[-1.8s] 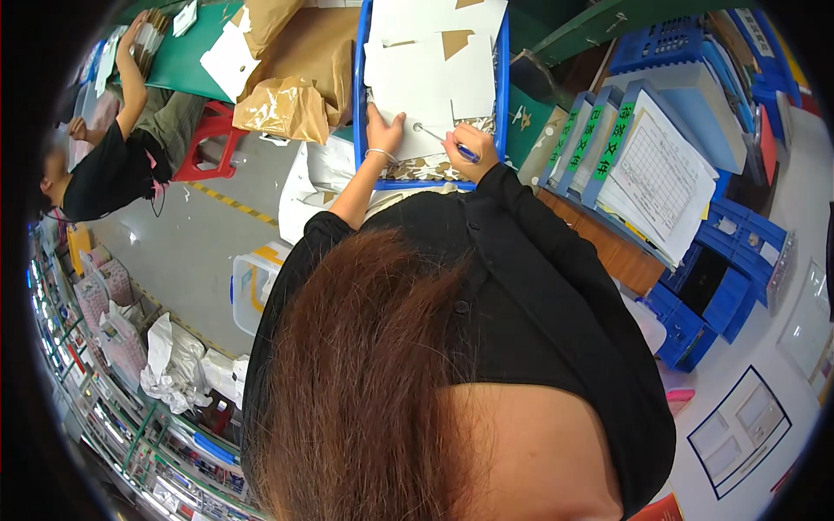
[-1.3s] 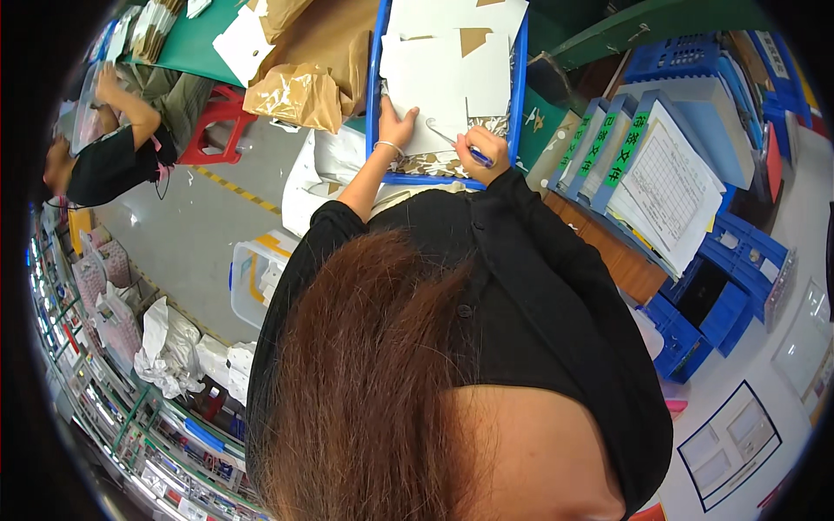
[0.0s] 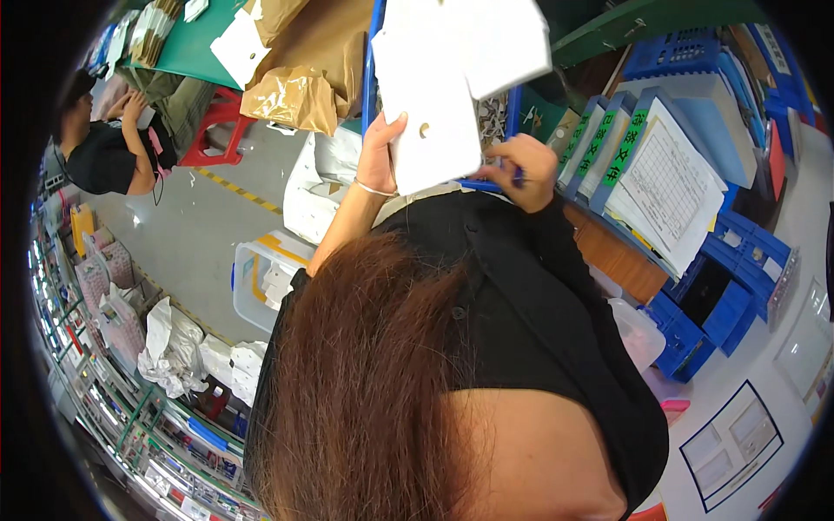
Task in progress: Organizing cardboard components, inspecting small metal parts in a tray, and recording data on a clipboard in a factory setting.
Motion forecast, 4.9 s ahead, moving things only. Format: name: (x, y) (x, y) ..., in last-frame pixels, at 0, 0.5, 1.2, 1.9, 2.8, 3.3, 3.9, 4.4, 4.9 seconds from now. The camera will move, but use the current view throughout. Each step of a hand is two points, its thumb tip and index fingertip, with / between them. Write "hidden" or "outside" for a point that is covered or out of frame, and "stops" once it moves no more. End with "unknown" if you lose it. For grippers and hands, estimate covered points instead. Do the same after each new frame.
blue-handled screwdriver: (508, 169) (516, 167) (525, 163) (469, 153) (494, 153) (529, 131) (514, 131) (499, 126) (520, 130)
stack of white cardboard box blanks: (450, 65) (490, 82) (440, 75) (443, 76) (413, 62) (193, 70) (253, 38) (244, 48) (244, 48)
left hand: (408, 124)/(409, 112) (429, 132)/(425, 110) (413, 106)/(393, 99) (416, 105)/(396, 100) (390, 116)/(372, 105) (199, 111)/(188, 123) (241, 57)/(219, 70) (437, 17)/(399, 0) (435, 19)/(394, 3)
right hand: (503, 154)/(506, 155) (489, 156)/(487, 142) (509, 146)/(511, 156) (464, 145)/(472, 152) (469, 162)/(459, 138) (508, 120)/(498, 103) (497, 123)/(489, 110) (486, 117)/(479, 106) (505, 121)/(500, 106)

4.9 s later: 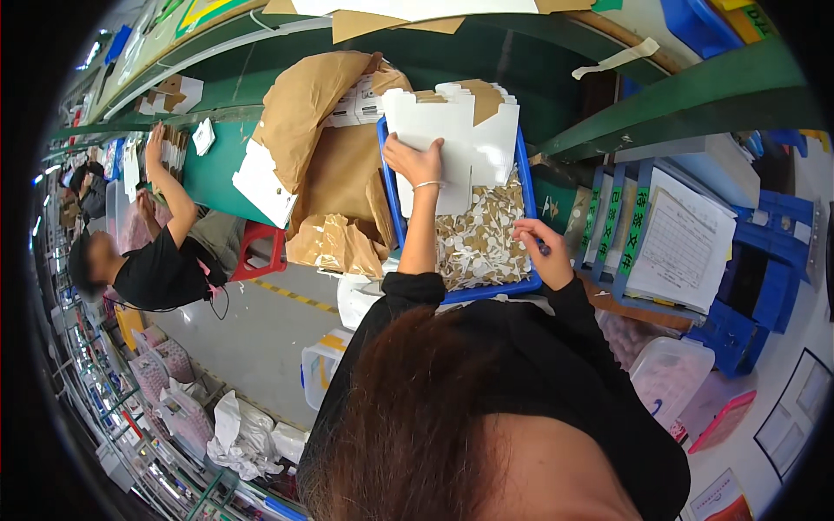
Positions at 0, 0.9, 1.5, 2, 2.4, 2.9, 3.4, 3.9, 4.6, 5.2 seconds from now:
blue-handled screwdriver: (540, 245) (562, 221) (547, 204) (527, 264) (504, 270) (490, 276) (570, 299) (513, 276) (505, 270) (567, 293)
stack of white cardboard box blanks: (451, 141) (495, 216) (482, 210) (474, 210) (475, 212) (468, 215) (443, 205) (455, 201) (456, 205) (415, 206)
left hand: (437, 140)/(395, 134) (458, 237)/(443, 222) (460, 241)/(434, 220) (453, 228)/(427, 217) (454, 227)/(426, 220) (455, 235)/(430, 234) (430, 235)/(409, 236) (443, 222)/(421, 226) (449, 226)/(425, 229) (400, 242)/(386, 236)
right hand: (525, 240)/(518, 226) (545, 218)/(547, 197) (536, 203)/(552, 192) (514, 253)/(521, 260) (499, 260)/(509, 270) (482, 268)/(490, 275) (575, 287)/(566, 297) (508, 269)/(518, 276) (499, 264)/(509, 270) (582, 283)/(575, 293)

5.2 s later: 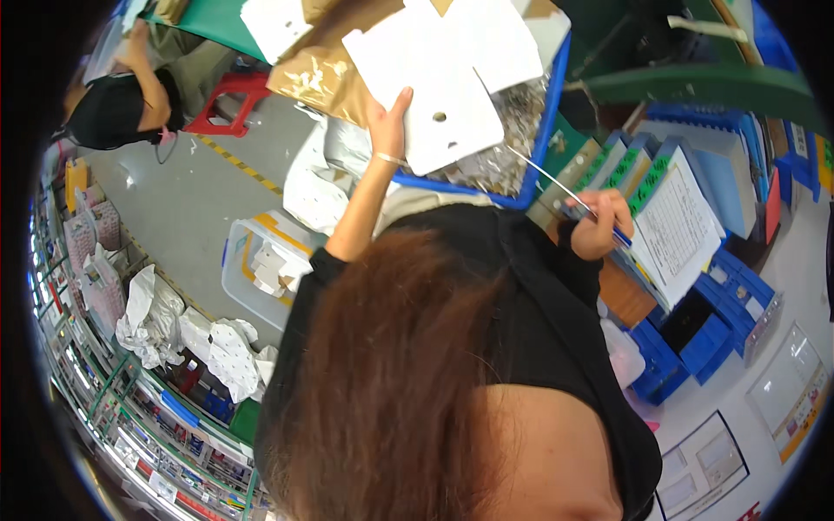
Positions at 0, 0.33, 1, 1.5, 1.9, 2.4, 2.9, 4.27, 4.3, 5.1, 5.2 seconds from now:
blue-handled screwdriver: (581, 203) (572, 191) (555, 163) (561, 172) (585, 190) (590, 165) (574, 184) (575, 186) (576, 187) (568, 159) (552, 174)
stack of white cardboard box blanks: (440, 68) (239, 47) (287, 4) (276, 19) stops
stack of white cardboard box blanks: (550, 31) (550, 31) (550, 31) (494, 9) (500, 17) (521, 54) (515, 136) (533, 145) (533, 145) (516, 105) (512, 106)
left hand: (409, 95)/(392, 89) (229, 83)/(218, 98) (278, 17)/(250, 30) (488, 14)/outside (481, 20)/(455, 3) (483, 68)/(453, 36) (468, 135)/(458, 103) (487, 143)/(476, 105) (487, 143)/(476, 105) (466, 119)/(445, 97) (463, 121)/(439, 99)
right hand: (601, 198)/(590, 207) (586, 177)/(578, 192) (558, 143)/(554, 160) (562, 154)/(555, 167) (595, 177)/(585, 186) (585, 151)/(605, 124) (556, 175)/(570, 143) (561, 179)/(577, 159) (560, 179)/(576, 159) (566, 144)/(560, 149) (545, 156)/(542, 167)

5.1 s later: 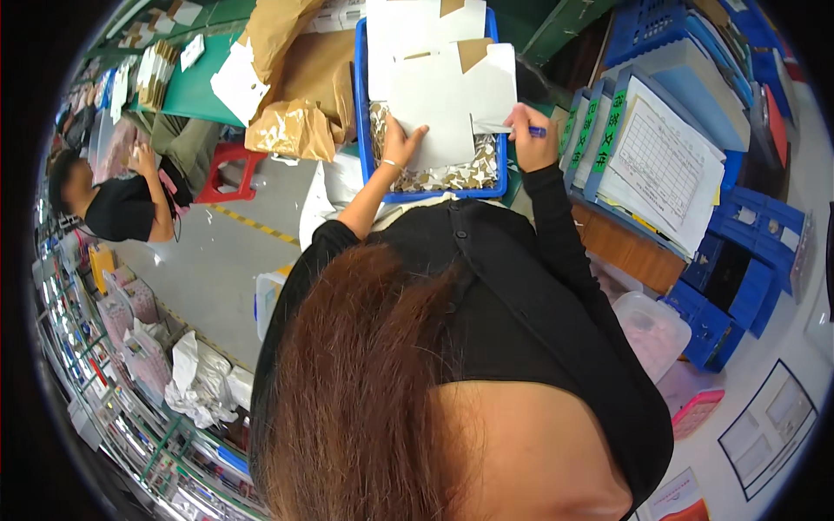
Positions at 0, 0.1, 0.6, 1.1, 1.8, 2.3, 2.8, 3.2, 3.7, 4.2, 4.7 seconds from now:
blue-handled screwdriver: (519, 129) (506, 149) (479, 160) (466, 155) hidden hidden (503, 165) (461, 168) (457, 171) (525, 171) (465, 157)
stack of white cardboard box blanks: (450, 96) (451, 98) (447, 103) (451, 100) (440, 90) (429, 82) (429, 106) (430, 105) (428, 103) (401, 91) (366, 80)
left hand: (425, 128)/(400, 113) (424, 130)/(399, 117) (427, 132)/(398, 124) (432, 132)/(404, 128) (393, 147)/(391, 134) (394, 133)/(381, 123) (410, 132)/(388, 131) (412, 134)/(388, 134) (411, 132)/(389, 133) (392, 124)/(368, 124) (363, 132)/(342, 128)
right hand: (510, 115)/(509, 123) (493, 133)/(495, 145) (470, 151)/(479, 160) (460, 148)/(467, 157) (457, 155)/(457, 154) (458, 162)/(452, 140) (486, 149)/(489, 160) (454, 158)/(463, 166) (449, 162)/(458, 169) (508, 150)/(509, 162) (442, 164)/(427, 134)

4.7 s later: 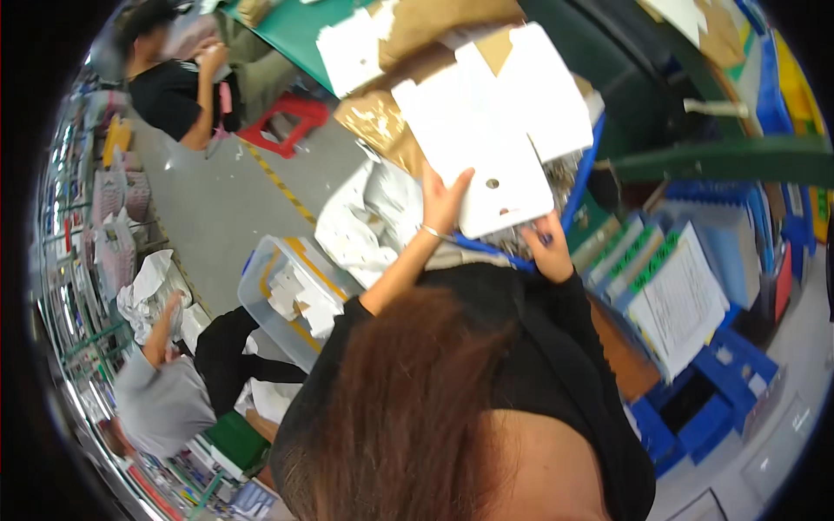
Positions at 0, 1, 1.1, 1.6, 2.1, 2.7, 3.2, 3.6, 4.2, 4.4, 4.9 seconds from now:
blue-handled screwdriver: (542, 237) (582, 224) (579, 226) (583, 240) (588, 254) (598, 206) (599, 207) (598, 204) (595, 198) (607, 226) (584, 241)
stack of white cardboard box blanks: (493, 128) (363, 46) (359, 40) stops
stack of white cardboard box blanks: (538, 110) (538, 110) (538, 110) (541, 111) (537, 110) (552, 144) (543, 152) (542, 146) (540, 152) (548, 174) (539, 188)
left hand: (470, 173)/(448, 156) (358, 59)/(332, 62) (355, 50)/(324, 47) (524, 107)/(505, 83) (518, 102)/(493, 78) (520, 134)/(512, 112) (517, 93)/(505, 71) (511, 98)/(503, 71) (471, 119)/(496, 129) (468, 131)/(499, 152) (485, 153)/(498, 168)
right hand: (521, 234)/(520, 202) (570, 212)/(568, 192) (568, 214)/(566, 194) unknown

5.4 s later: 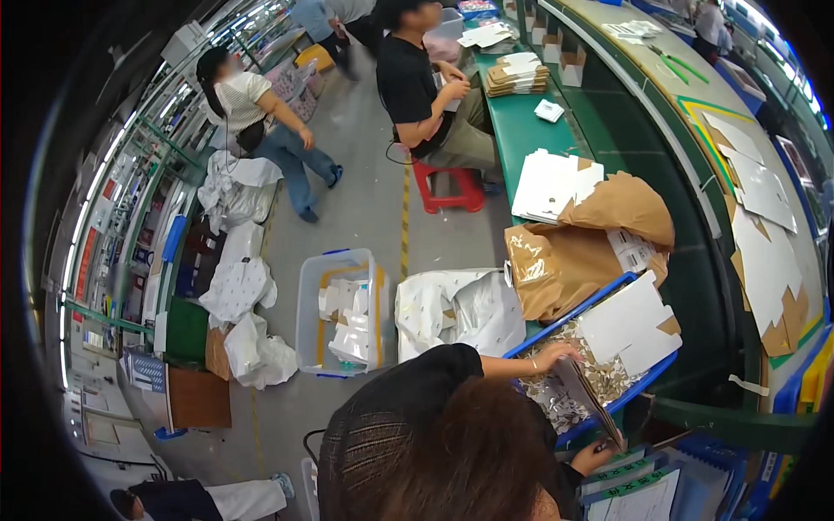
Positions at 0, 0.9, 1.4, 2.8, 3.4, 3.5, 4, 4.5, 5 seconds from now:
blue-handled screwdriver: (601, 447) (585, 442) (593, 435) (565, 422) (561, 407) (563, 407) (557, 422) (568, 423) (610, 486)
stack of white cardboard box blanks: (588, 399) (585, 395) (597, 383) (582, 364) (578, 375) (580, 375) (576, 372) (581, 370) (593, 364)
left hand: (570, 351)/(574, 365) (563, 338)/(574, 347) (578, 331)/(576, 345) (557, 359)/(550, 342) (560, 365)/(550, 350) (562, 367)/(551, 351) (561, 361)/(550, 346) (568, 360)/(559, 344) (565, 343)/(569, 329)
right hand: (601, 444)/(619, 430) (587, 430)/(604, 427) (601, 427)/(614, 428) (569, 413)/(565, 421) (561, 402)/(561, 410) (562, 400)/(562, 408) (559, 414)/(557, 422) (571, 412)/(569, 417) (617, 466)/(628, 454)

